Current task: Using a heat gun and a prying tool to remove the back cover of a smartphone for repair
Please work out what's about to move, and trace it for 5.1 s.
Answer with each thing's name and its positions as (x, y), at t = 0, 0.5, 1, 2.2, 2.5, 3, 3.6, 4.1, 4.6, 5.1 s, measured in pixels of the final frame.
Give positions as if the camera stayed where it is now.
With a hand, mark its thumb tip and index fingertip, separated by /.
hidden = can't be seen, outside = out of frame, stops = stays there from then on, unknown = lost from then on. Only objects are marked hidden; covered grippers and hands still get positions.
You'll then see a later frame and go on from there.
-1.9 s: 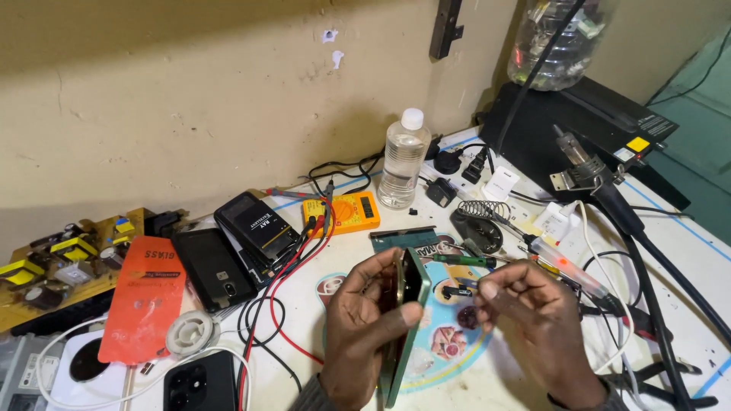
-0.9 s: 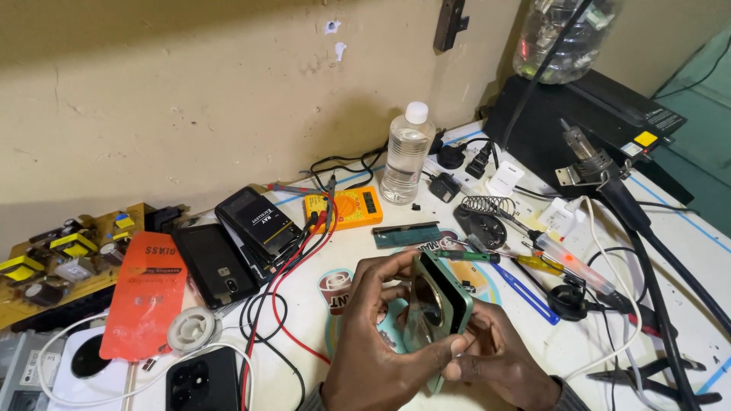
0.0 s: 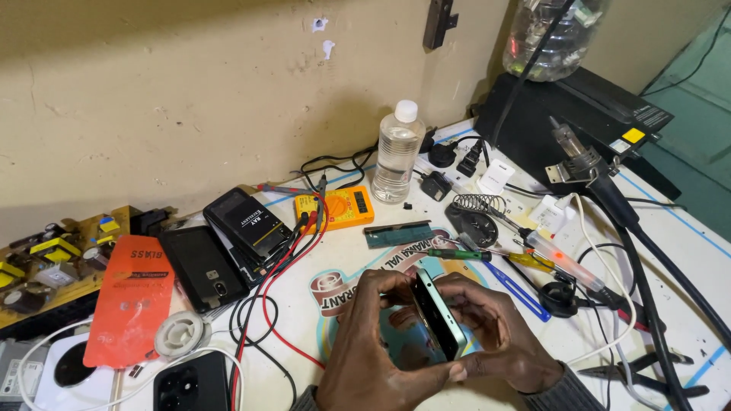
green smartphone: (437, 316) (437, 312) (425, 292) (412, 303) (393, 292) (384, 288) (414, 300) (443, 298) (466, 322) (448, 319)
thin metal prying tool: hidden hidden hidden hidden hidden (437, 319) (452, 287) (469, 306) hidden hidden
left hand: (458, 367)/(411, 279) (449, 363)/(424, 275) (408, 315)/(401, 246) (424, 343)/(384, 275) (415, 323)/(373, 268) (413, 314)/(358, 267) (412, 334)/(389, 281) (385, 338)/(428, 306) (443, 359)/(433, 353) (435, 361)/(425, 320)
right hand: (451, 366)/(424, 294) (440, 366)/(436, 288) (420, 330)/(440, 276) (424, 332)/(433, 315) (447, 328)/(435, 303) (446, 329)/(441, 317) (468, 292)/(460, 286) (484, 310)/(479, 303) (499, 324)/(499, 315) (478, 319)/(477, 312)

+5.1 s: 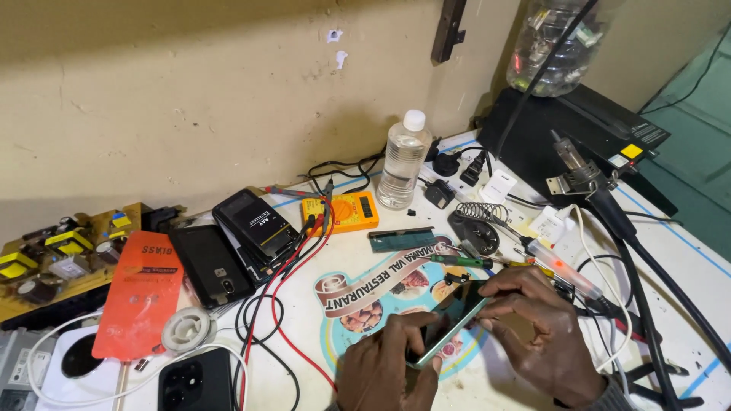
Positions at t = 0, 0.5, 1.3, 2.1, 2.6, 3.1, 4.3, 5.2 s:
green smartphone: (451, 322) (422, 335) (386, 276) (380, 285) (389, 283) (374, 289) (381, 294) (347, 271)
thin metal prying tool: hidden hidden hidden hidden hidden (427, 316) (419, 316) (403, 275)
left hand: (437, 362)/(429, 322) (444, 354)/(413, 296) (403, 288)/(384, 265) (410, 285)/(358, 260) (408, 309)/(381, 261) (408, 307)/(380, 260) (412, 300)/(377, 281) (352, 248)/(321, 235)
right hand: (480, 323)/(479, 316) (456, 312)/(454, 320) (413, 355)/(400, 312) (428, 349)/(418, 313) (437, 350)/(428, 314) (433, 351)/(420, 324) (430, 349)/(417, 322) (418, 286)/(408, 278)

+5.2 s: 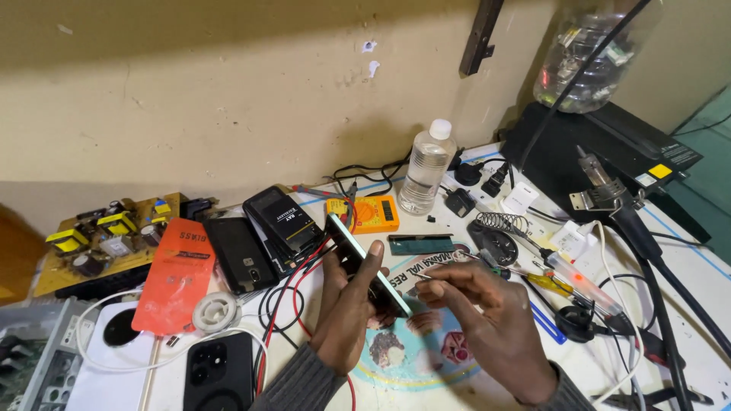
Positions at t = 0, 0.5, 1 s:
green smartphone: (368, 268) (353, 263) (349, 256)
thin metal prying tool: (421, 275) (399, 296) (397, 306)
left hand: (375, 246)/(344, 233) (356, 244)/(347, 225) (349, 243)/(344, 218)
right hand: (436, 286)/(426, 279) (408, 306)/(413, 309) (403, 315)/(412, 327)

